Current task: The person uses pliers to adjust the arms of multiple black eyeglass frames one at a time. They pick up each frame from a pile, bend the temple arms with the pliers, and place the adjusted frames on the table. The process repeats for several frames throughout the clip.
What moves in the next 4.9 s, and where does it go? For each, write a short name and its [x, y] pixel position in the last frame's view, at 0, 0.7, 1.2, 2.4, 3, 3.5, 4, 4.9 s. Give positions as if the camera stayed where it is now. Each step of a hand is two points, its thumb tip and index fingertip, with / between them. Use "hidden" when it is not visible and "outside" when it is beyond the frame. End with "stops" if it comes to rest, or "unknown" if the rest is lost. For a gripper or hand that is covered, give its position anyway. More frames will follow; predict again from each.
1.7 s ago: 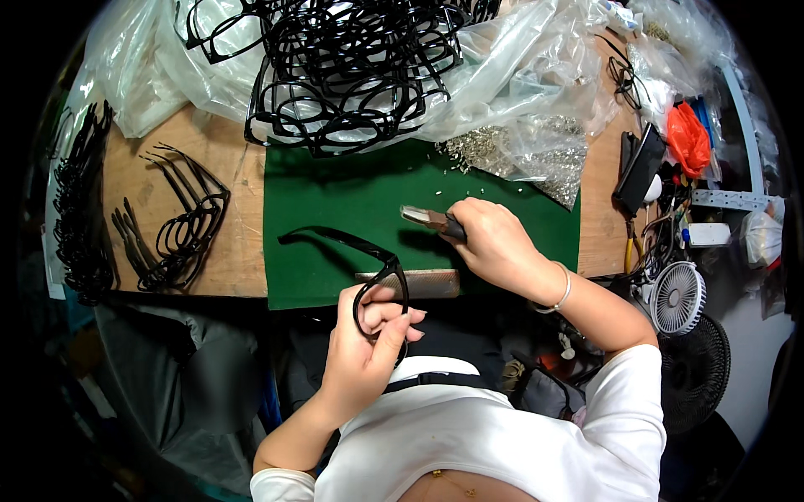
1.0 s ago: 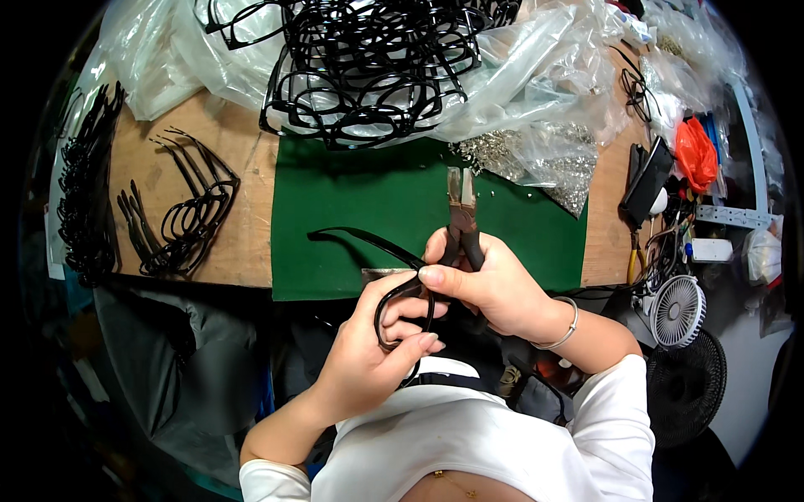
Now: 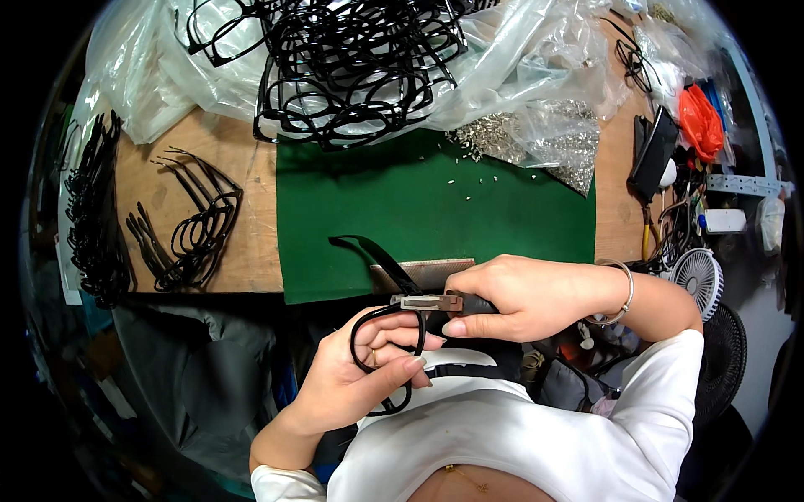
metal pliers with dark handles: [450, 302] [445, 249] [459, 245] [464, 239] [453, 247] [480, 228] [479, 186] [479, 217]
black eyeglass frame: [392, 336] [380, 328] [211, 196] [125, 227] hidden hidden hidden hidden
small stack of black eyeglass frames: [195, 232] [195, 232] [195, 232] [124, 219] hidden hidden hidden hidden
black eyeglass frame: hidden hidden hidden hidden [334, 124] [395, 68] [295, 232] [371, 200]
left hand: [411, 361]/[416, 312] [397, 348]/[395, 295] [224, 190]/[209, 165] [123, 256]/[117, 251] [278, 181]/[279, 152] [287, 25]/[291, 49] [350, 312]/[269, 247] [443, 288]/[365, 226]
right hand: [452, 332]/[467, 314] [450, 272]/[458, 248] [455, 273]/[467, 252] [454, 260]/[465, 244] [452, 270]/[458, 248] [488, 241]/[487, 209] [488, 210]/[495, 193] [444, 269]/[451, 268]

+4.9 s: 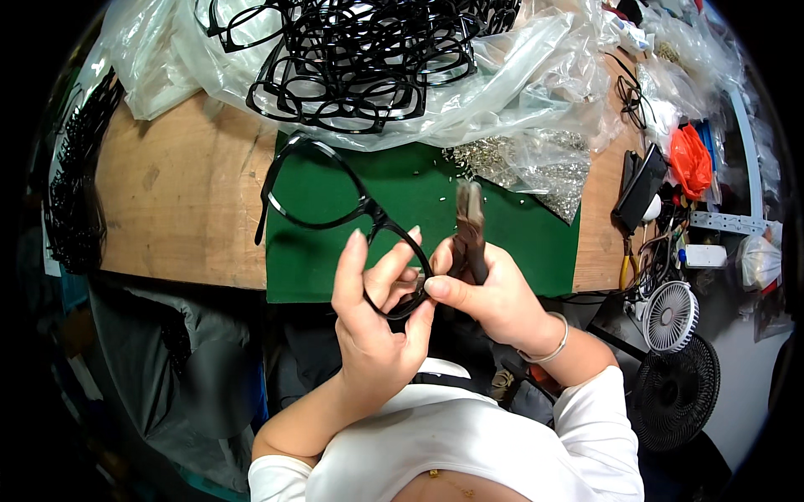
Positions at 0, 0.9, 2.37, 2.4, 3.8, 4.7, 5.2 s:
metal pliers with dark handles: [469, 235] [437, 319] [466, 251] [467, 251] [465, 254] [459, 262] [438, 314]
black eyeglass frame: [367, 207] [374, 214] [404, 295] [407, 296] [382, 334] [374, 340] [374, 343]
left hand: [426, 300]/[360, 232] [406, 332]/[341, 222] [420, 320]/[401, 270] [423, 320]/[403, 269] [401, 365]/[401, 310] [395, 369]/[398, 314] [392, 374]/[404, 324]
right hand: [431, 281]/[437, 280] [438, 351]/[447, 333] [432, 271]/[440, 269] [429, 270]/[438, 269] [438, 292]/[440, 289] [441, 298]/[433, 301] [435, 344]/[440, 327]

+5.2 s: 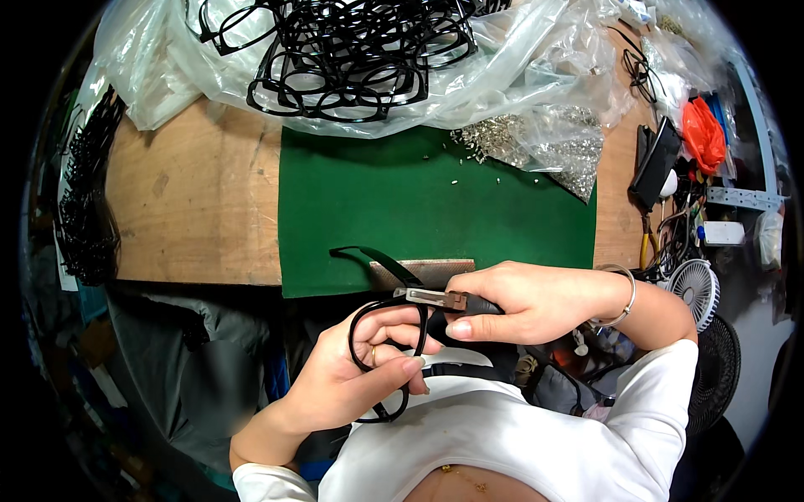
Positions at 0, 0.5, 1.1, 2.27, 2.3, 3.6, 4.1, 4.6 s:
metal pliers with dark handles: [455, 301] [458, 291] [459, 243] [479, 170] [469, 170] [448, 228] [447, 308] [457, 266]
black eyeglass frame: [389, 334] [393, 330] [218, 209] [208, 222] stops
black eyeglass frame: [335, 99] [335, 99] [335, 99] [367, 224] [369, 221] [377, 195] stops
left hand: [410, 365]/[420, 313] [415, 355]/[422, 299] [222, 220]/[223, 192] [403, 315]/[328, 232] [406, 322]/[326, 231] [426, 312]/[351, 209] [419, 320]/[348, 209] [415, 309]/[350, 208]
right hand: [453, 332]/[458, 315] [460, 323]/[468, 308] [453, 266]/[459, 255] [485, 191]/[489, 177] [482, 190]/[487, 177] [437, 293]/[433, 284] [446, 340]/[459, 318] [458, 298]/[462, 277]

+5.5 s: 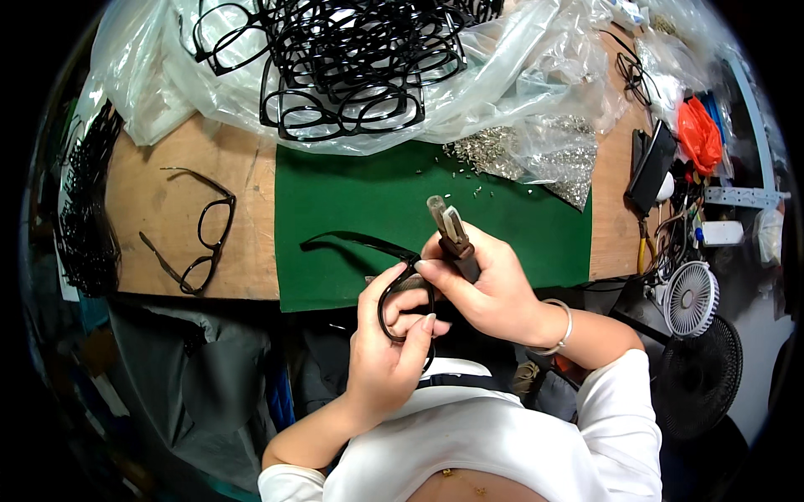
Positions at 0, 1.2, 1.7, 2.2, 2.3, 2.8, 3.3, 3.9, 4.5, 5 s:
metal pliers with dark handles: [459, 248] [449, 303] [459, 291] [457, 252] [455, 245] [462, 264] [460, 241] [459, 179] [470, 250] [448, 243]
black eyeglass frame: [408, 299] [392, 334] [391, 331] [240, 216] [216, 220] [206, 244] stops
black eyeglass frame: [345, 114] [345, 114] [345, 114] [345, 114] [345, 114] [339, 112] [281, 248] [357, 240] [366, 206] [386, 205]
left hand: [422, 319]/[403, 276] [413, 360]/[415, 311] [413, 356]/[413, 307] [260, 229]/[254, 206] [219, 218]/[204, 198] [298, 115]/[304, 96] [218, 274]/[222, 268] [402, 339]/[327, 240] [431, 298]/[351, 225] [431, 315]/[357, 218]
right hand: [424, 269]/[432, 264] [449, 332]/[458, 316] [458, 321]/[464, 302] [449, 278]/[457, 265] [446, 275]/[454, 262] [455, 288]/[460, 271] [479, 252]/[478, 211] [469, 199]/[478, 189] [431, 281]/[438, 277] [423, 300]/[430, 295]

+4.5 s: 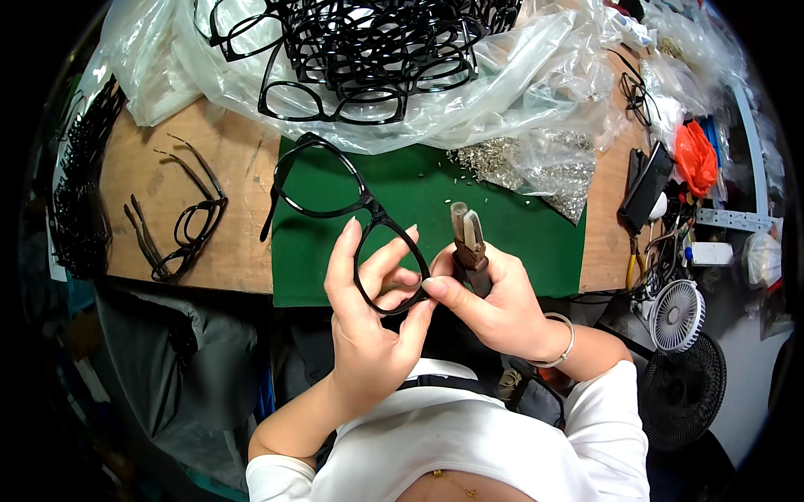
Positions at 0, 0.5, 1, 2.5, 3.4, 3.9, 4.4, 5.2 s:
metal pliers with dark handles: [471, 255] [452, 247] [440, 316] [473, 246] [464, 304] [448, 307] [454, 256] [468, 251]
black eyeglass frame: [369, 205] [390, 205] [367, 211] [399, 301] [386, 331] [391, 336] [385, 323] [210, 197]
left hand: [429, 300]/[356, 222] [429, 317]/[363, 216] [410, 329]/[339, 217] [414, 322]/[401, 287] [404, 363]/[404, 309] [412, 362]/[411, 316] [401, 348]/[399, 299] [226, 176]/[210, 145]
right hand: [431, 283]/[437, 279] [425, 301]/[430, 297] [439, 351]/[447, 333] [449, 269]/[457, 259] [452, 332]/[453, 324] [443, 335]/[453, 316] [450, 289]/[457, 272] [453, 280]/[458, 267]

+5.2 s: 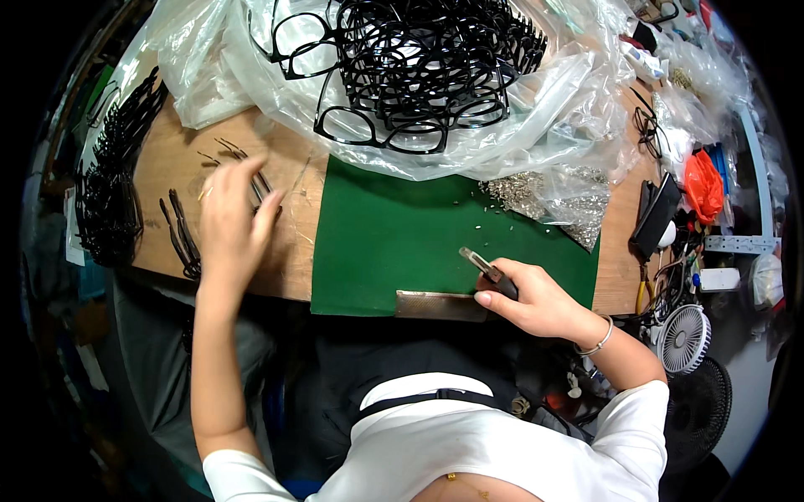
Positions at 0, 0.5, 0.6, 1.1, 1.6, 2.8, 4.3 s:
metal pliers with dark handles: [492, 274] [488, 239] [485, 236] [481, 232] [498, 280] [483, 319] [459, 234]
black eyeglass frame: [259, 207] [258, 233] stops
black eyeglass frame: [381, 129] [377, 247] [334, 285] [404, 244] [409, 226] [410, 229] [386, 250]
left hand: [272, 189]/[259, 159] [294, 212]/[305, 216] [273, 272]/[273, 263] [436, 335]/[373, 242] [454, 316]/[398, 244] [441, 338]/[373, 232] [429, 335]/[370, 260]
right hand: [479, 299]/[482, 288] [499, 254]/[505, 245] [496, 252]/[502, 244] [486, 249]/[496, 244] [463, 298]/[466, 295] [475, 339]/[470, 331] [472, 255]/[479, 243]

